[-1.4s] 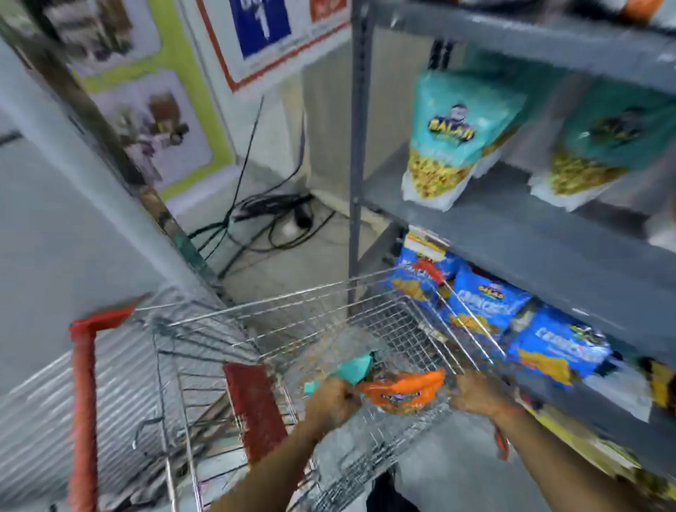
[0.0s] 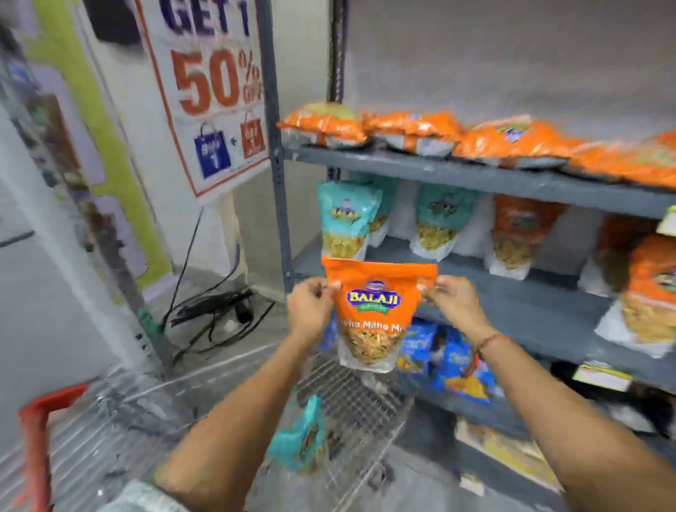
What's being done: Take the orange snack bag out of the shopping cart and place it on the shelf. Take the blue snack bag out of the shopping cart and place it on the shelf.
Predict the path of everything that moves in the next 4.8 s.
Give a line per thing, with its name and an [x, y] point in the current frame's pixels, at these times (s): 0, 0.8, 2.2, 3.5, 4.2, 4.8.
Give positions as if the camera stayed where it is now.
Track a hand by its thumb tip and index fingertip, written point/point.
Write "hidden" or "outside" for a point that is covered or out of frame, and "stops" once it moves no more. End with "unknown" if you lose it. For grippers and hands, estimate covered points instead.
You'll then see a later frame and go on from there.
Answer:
orange Balaji Tikha Mitha Mix pouch: [373, 314] [499, 273] [519, 273] hidden [524, 270] [524, 270]
teal-blue Balaji Khatta Mitha Mix pouch: [299, 443] hidden hidden [299, 418] [377, 267] [424, 238]
left hand: [339, 284]/[335, 298] [487, 212]/[480, 225] [458, 236]/[450, 239] [275, 419]/[272, 422] [346, 233]/[331, 240] [393, 187]/[375, 196]
right hand: [419, 291]/[418, 293] [594, 231]/[593, 239] [522, 225]/[530, 223] [320, 387]/[318, 390] [427, 231]/[421, 239] [480, 194]/[473, 204]

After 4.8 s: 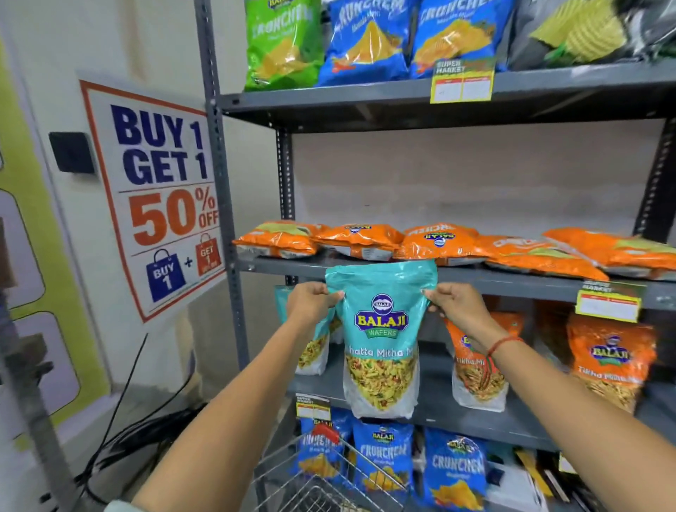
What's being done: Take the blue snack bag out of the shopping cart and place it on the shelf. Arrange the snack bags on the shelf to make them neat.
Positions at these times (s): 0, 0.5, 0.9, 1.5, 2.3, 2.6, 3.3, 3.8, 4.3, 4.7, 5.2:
teal-blue Balaji Khatta Mitha Mix pouch: [381, 338] [387, 342] [395, 337] [397, 341] [392, 338] stops
left hand: [346, 293]/[330, 303] [362, 315]/[350, 320] [372, 314]/[365, 315] [389, 371]/[376, 360] [410, 374]/[404, 366] [453, 396]/[444, 383] [480, 384]/[467, 373] [578, 406]/[556, 385] [599, 408]/[574, 395] [514, 403]/[503, 386] [312, 378]/[302, 377]
right hand: [424, 293]/[421, 302] [421, 312]/[417, 318] [426, 315]/[422, 316] [397, 383]/[405, 365] [428, 384]/[438, 374] [493, 406]/[506, 398] [500, 400]/[508, 381] [614, 418]/[650, 416] [618, 418]/[634, 406] [571, 414]/[591, 422] [348, 390]/[351, 375]

